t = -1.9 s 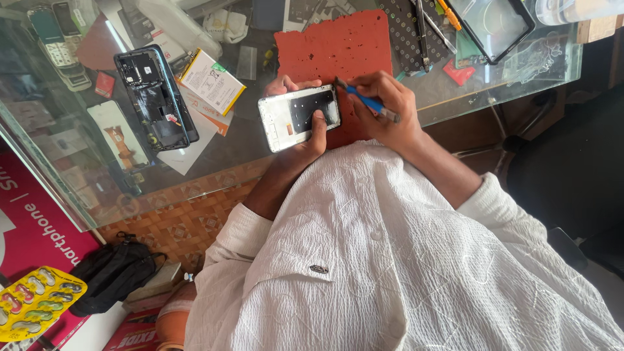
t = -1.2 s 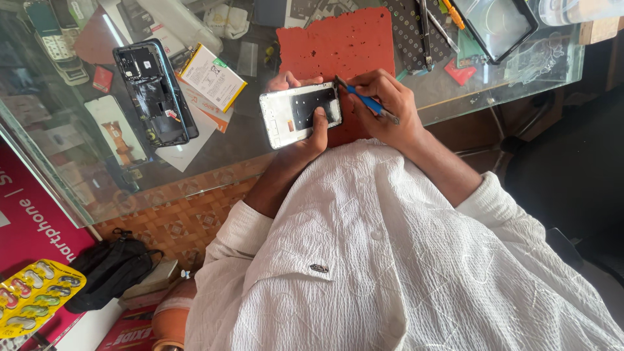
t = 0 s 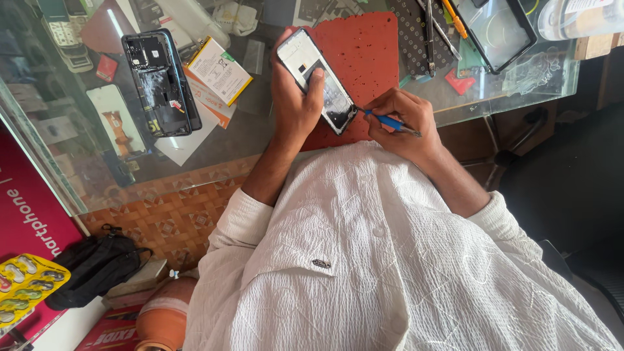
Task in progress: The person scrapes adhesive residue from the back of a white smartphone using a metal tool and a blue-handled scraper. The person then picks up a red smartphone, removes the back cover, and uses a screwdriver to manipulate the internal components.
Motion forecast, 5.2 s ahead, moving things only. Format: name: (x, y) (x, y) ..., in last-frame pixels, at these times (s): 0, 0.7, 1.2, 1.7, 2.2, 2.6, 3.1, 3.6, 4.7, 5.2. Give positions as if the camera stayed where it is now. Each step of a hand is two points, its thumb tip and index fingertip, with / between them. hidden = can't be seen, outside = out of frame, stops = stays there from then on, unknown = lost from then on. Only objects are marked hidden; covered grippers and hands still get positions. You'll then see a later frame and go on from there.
white smartphone frame: (317, 81) (318, 80) (320, 82) (319, 80) (318, 77) (319, 78) (316, 77) (308, 75) (305, 108) (307, 107)
blue-handled scraper: (388, 121) (380, 100) (332, 46) (336, 47) (372, 80) (352, 43) (393, 111) (377, 138) (364, 96) (366, 99)
left hand: (316, 70)/(290, 33) (317, 68)/(296, 29) (320, 68)/(293, 29) (322, 66)/(297, 28) (319, 66)/(297, 27) (321, 66)/(299, 27) (316, 68)/(291, 31) (307, 70)/(273, 38) (318, 120)/(270, 96) (319, 121)/(272, 96)
right hand: (370, 115)/(381, 113) (359, 96)/(368, 92) (310, 47)/(322, 39) (311, 48)/(324, 41) (351, 83)/(358, 77) (336, 47)/(344, 41) (373, 110)/(385, 108) (362, 132)/(372, 126) (358, 94)/(348, 70) (361, 100)/(350, 78)

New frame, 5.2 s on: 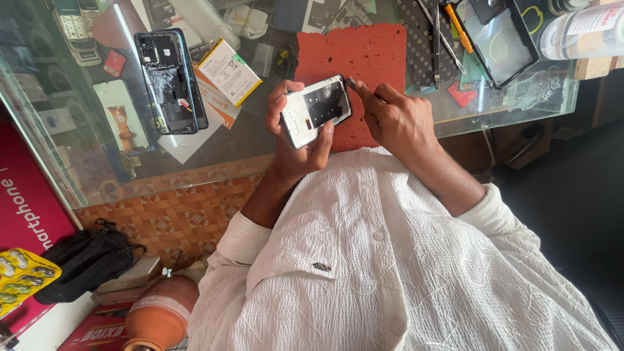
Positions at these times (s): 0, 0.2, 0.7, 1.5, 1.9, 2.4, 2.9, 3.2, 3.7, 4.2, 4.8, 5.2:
blue-handled scraper: (372, 104) (377, 101) (373, 103) (378, 114) (381, 117) (370, 104) (368, 104) (372, 105) (370, 102) (368, 99) (367, 99) (365, 93)
left hand: (326, 124)/(283, 97) (326, 123)/(283, 98) (325, 123)/(283, 98) (325, 119)/(270, 95) (326, 121)/(273, 95) (327, 120)/(272, 95) stops
right hand: (368, 106)/(358, 83) (371, 101)/(360, 79) (370, 105)/(356, 85) (376, 117)/(361, 97) (375, 116)/(360, 100) (368, 110)/(354, 86) (370, 116)/(354, 90) (371, 116)/(355, 87) (370, 113)/(355, 87) (370, 113)/(354, 84) stops

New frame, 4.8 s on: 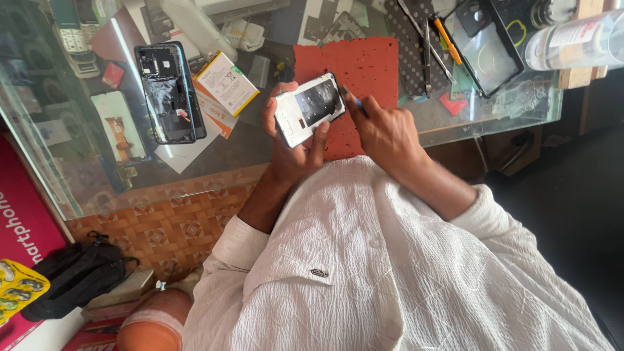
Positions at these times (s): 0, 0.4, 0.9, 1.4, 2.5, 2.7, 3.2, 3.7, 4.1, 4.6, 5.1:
white smartphone frame: (309, 109) (311, 110) (310, 106) (300, 98) (304, 105) (305, 103) (305, 103) (308, 105) (320, 109) (320, 107) (316, 104)
blue-handled scraper: (363, 107) (361, 101) (373, 123) (404, 94) (415, 85) (425, 77) (373, 76) (378, 76) (377, 114) (385, 93) (396, 93)
dark metal tweezers: (426, 58) (426, 58) (426, 58) (434, 53) (407, 26) stops
left hand: (325, 123)/(272, 97) (324, 124)/(272, 98) (322, 122)/(269, 96) (320, 117)/(250, 87) (321, 123)/(266, 87) (323, 123)/(272, 87) (325, 122)/(278, 90) (326, 123)/(279, 90) (340, 131)/(306, 116) (339, 129)/(302, 111) (337, 148)/(294, 100)
right hand: (366, 120)/(351, 92) (364, 118)/(348, 90) (375, 123)/(355, 101) (430, 62)/(437, 54) (415, 93)/(428, 86) (406, 81)/(426, 70) (359, 80)/(356, 75) (365, 81)/(362, 78) (365, 108)/(371, 101) (371, 94)/(375, 90) (377, 94)/(382, 87)

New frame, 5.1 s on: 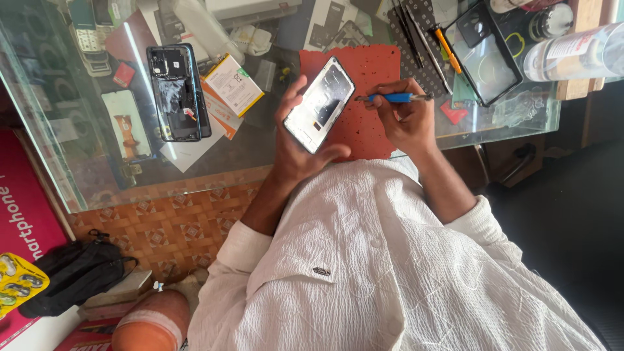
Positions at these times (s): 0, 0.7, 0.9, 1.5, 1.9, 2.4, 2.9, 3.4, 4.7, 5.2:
blue-handled scraper: (396, 98) (359, 79) (337, 68) (352, 101) (336, 63) (377, 113) (367, 117) (351, 100) (424, 51) (409, 46)
dark metal tweezers: (409, 36) (409, 36) (409, 36) (409, 36) (409, 36) (409, 36) (409, 36) (409, 36) (409, 36) (379, 54)
left hand: (338, 148)/(298, 100) (315, 110)/(296, 96) (314, 105)/(296, 92) (312, 102)/(296, 93) (313, 101)/(298, 93) (316, 99)/(299, 90) stops
right hand: (377, 98)/(382, 92) (352, 79)/(345, 63) (334, 74)/(326, 55) (348, 110)/(341, 98) (334, 69)/(327, 54) (370, 119)/(369, 117) (356, 118)/(357, 116) (342, 103)/(344, 99) (417, 60)/(429, 56) (370, 50)/(371, 45)

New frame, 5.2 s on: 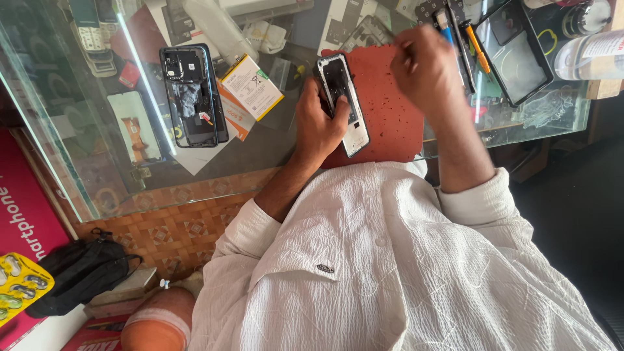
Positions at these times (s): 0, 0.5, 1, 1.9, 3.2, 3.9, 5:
white smartphone frame: (343, 104) (343, 104) (343, 104) (343, 103) (333, 91) stops
blue-handled scraper: (448, 41) (448, 41) (448, 41) (448, 41) (448, 41) (449, 51) (375, 81)
dark metal tweezers: (409, 54) (368, 63) (368, 63) (367, 63) (425, 100) (403, 79) (403, 79)
left hand: (342, 98)/(332, 90) (342, 97)/(332, 91) (342, 97)/(333, 90) (343, 97)/(332, 90) (335, 89)/(321, 77) (330, 87)/(328, 88) (327, 84)/(323, 84)
right hand: (402, 50)/(404, 45) (371, 73)/(365, 60) (366, 77)/(361, 61) (365, 75)/(362, 62) (424, 107)/(418, 93) (452, 69)/(459, 64) (362, 85)/(363, 75)

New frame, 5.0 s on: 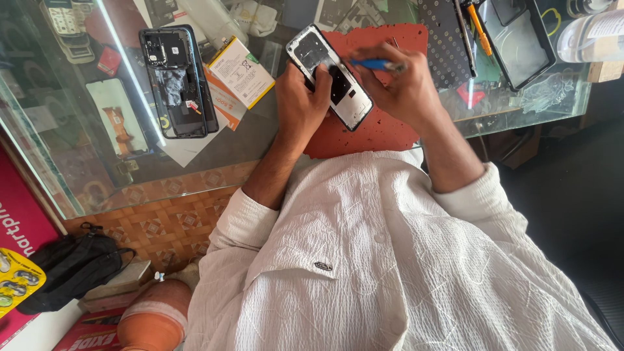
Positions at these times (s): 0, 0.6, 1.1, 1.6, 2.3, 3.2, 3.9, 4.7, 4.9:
blue-handled scraper: (374, 64) (383, 69) (411, 89) (395, 88) (370, 39) (388, 98) (394, 83) (453, 54) (453, 54)
dark metal tweezers: (401, 59) (401, 59) (401, 59) (401, 59) (401, 59) (401, 59) (402, 89) (387, 103) (387, 103)
left hand: (324, 68)/(319, 68) (325, 64)/(319, 65) (324, 66)/(319, 63) (331, 58)/(319, 49) (333, 58)/(322, 45) (330, 60)/(326, 48) stops
right hand: (361, 69)/(362, 58) (365, 76)/(365, 66) (393, 93)/(393, 89) (376, 92)/(379, 89) (351, 52)/(358, 48) (402, 84)/(408, 82) (396, 105)/(388, 84) (380, 114)/(369, 99) (381, 114)/(369, 99)

